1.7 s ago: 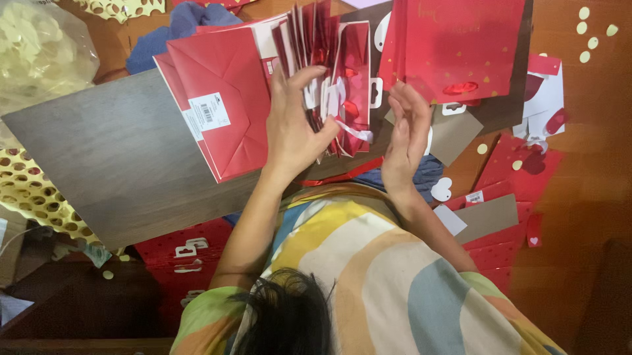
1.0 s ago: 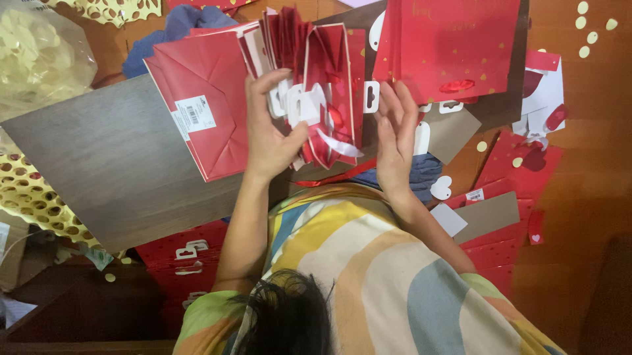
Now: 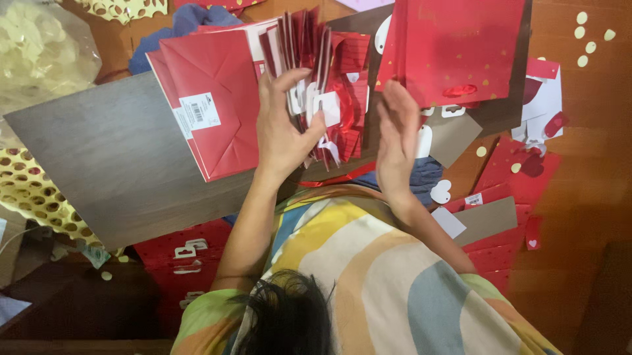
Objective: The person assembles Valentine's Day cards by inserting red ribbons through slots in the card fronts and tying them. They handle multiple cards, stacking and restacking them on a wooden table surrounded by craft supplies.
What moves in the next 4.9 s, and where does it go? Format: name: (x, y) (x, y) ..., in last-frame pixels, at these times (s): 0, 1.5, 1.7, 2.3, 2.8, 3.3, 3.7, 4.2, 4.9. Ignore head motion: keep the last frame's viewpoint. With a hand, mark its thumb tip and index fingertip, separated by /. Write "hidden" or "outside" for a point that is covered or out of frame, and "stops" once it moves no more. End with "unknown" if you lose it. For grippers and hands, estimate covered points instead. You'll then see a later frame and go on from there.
stack of red and white gift bags: (247, 97) (270, 90) (260, 95) (241, 170) stops
stack of red Valentine's gift bags: (454, 49) (454, 49) (454, 49) (459, 25) outside (199, 75) (194, 57) (188, 84) (256, 67)
left hand: (319, 116)/(300, 73) (356, 109)/(335, 59) (369, 113)/(342, 63) (444, 46)/outside (421, 63)/outside (244, 127)/(181, 105) (302, 146)/(259, 86) (287, 148)/(287, 127) (317, 171)/(334, 191)
right hand: (385, 119)/(395, 91) (357, 112)/(392, 69) (371, 109)/(380, 73) (468, 54)/(511, 26) (491, 51)/(524, 15) (308, 75)/(290, 43) (322, 100)/(291, 69) (304, 86)/(286, 67) (369, 73)/(372, 61)

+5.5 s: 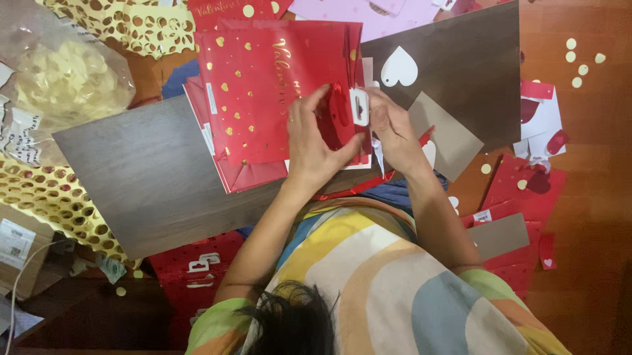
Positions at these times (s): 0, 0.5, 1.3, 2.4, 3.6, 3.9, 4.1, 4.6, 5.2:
stack of red Valentine's gift bags: (276, 91) (282, 91) (245, 139) stops
red Valentine's gift bag: hidden (273, 89) (280, 90) (286, 62) (285, 70) (286, 70) (286, 69) (292, 69) (293, 72)
red ribbon: (363, 186) (363, 186) (363, 186) (381, 177) (420, 101) (418, 104) (423, 104) (435, 154) (433, 154)
left hand: (355, 137)/(324, 91) (319, 118)/(319, 98) (347, 132)/(332, 94) (350, 115)/(343, 93) (338, 102)/(332, 92) (335, 103)/(328, 95) (330, 98)/(325, 93) (328, 93)/(328, 86) (334, 108)/(334, 102)
right hand: (377, 109)/(356, 97) (380, 90)/(378, 67) (354, 98)/(359, 51) (423, 133)/(414, 125) (383, 155)/(373, 149) (372, 154)/(367, 151) (374, 156)/(377, 153) (345, 99)/(347, 96) (350, 109)/(353, 106)

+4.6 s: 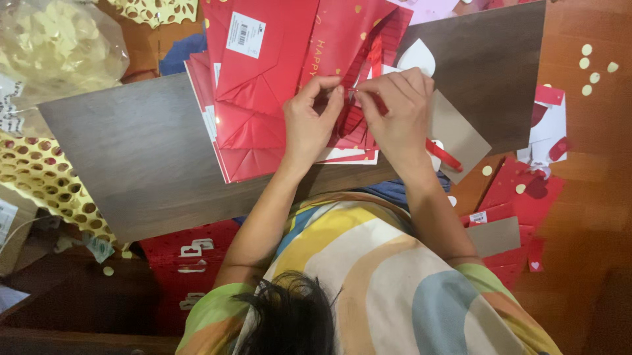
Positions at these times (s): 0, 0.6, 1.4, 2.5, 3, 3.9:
red Valentine's gift bag: (306, 57) (305, 60) (303, 71) (299, 70) (291, 68) (293, 70)
red ribbon: (439, 153) (436, 152) (331, 62) (333, 85) (337, 94) (347, 111)
left hand: (341, 85)/(341, 78) (345, 101)/(345, 95) (309, 23)/(316, 25) (342, 19)/(343, 7) (340, 30)/(332, 24) (356, 63)/(357, 58)
right hand: (359, 92)/(362, 90) (362, 104)/(366, 100) (372, 101)/(386, 81) (364, 113)/(369, 79) (356, 122)/(342, 96) (387, 73)/(382, 47)

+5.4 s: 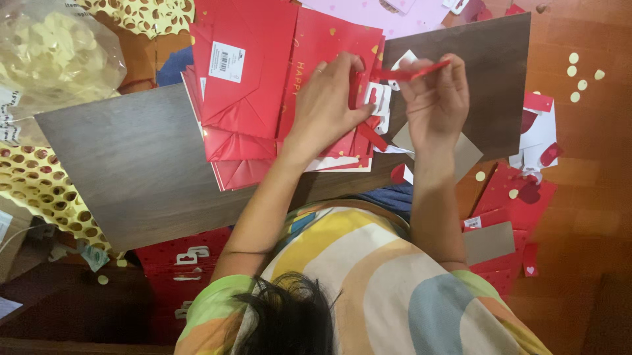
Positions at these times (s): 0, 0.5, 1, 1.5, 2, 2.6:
red Valentine's gift bag: (291, 74) (280, 97) (267, 107) (273, 117) (274, 114) (281, 112)
red ribbon: (405, 73) (354, 83) (341, 84) (345, 86) (349, 89) (355, 105)
left hand: (373, 104)/(355, 63) (345, 94)/(347, 61) (335, 95)/(329, 62) (346, 103)/(343, 81) (347, 100)/(340, 68) (345, 74)/(349, 44)
right hand: (450, 67)/(444, 64) (358, 128)/(352, 116) (357, 116)/(352, 101) (358, 152)/(331, 141) (358, 140)/(387, 75) (341, 147)/(341, 113)

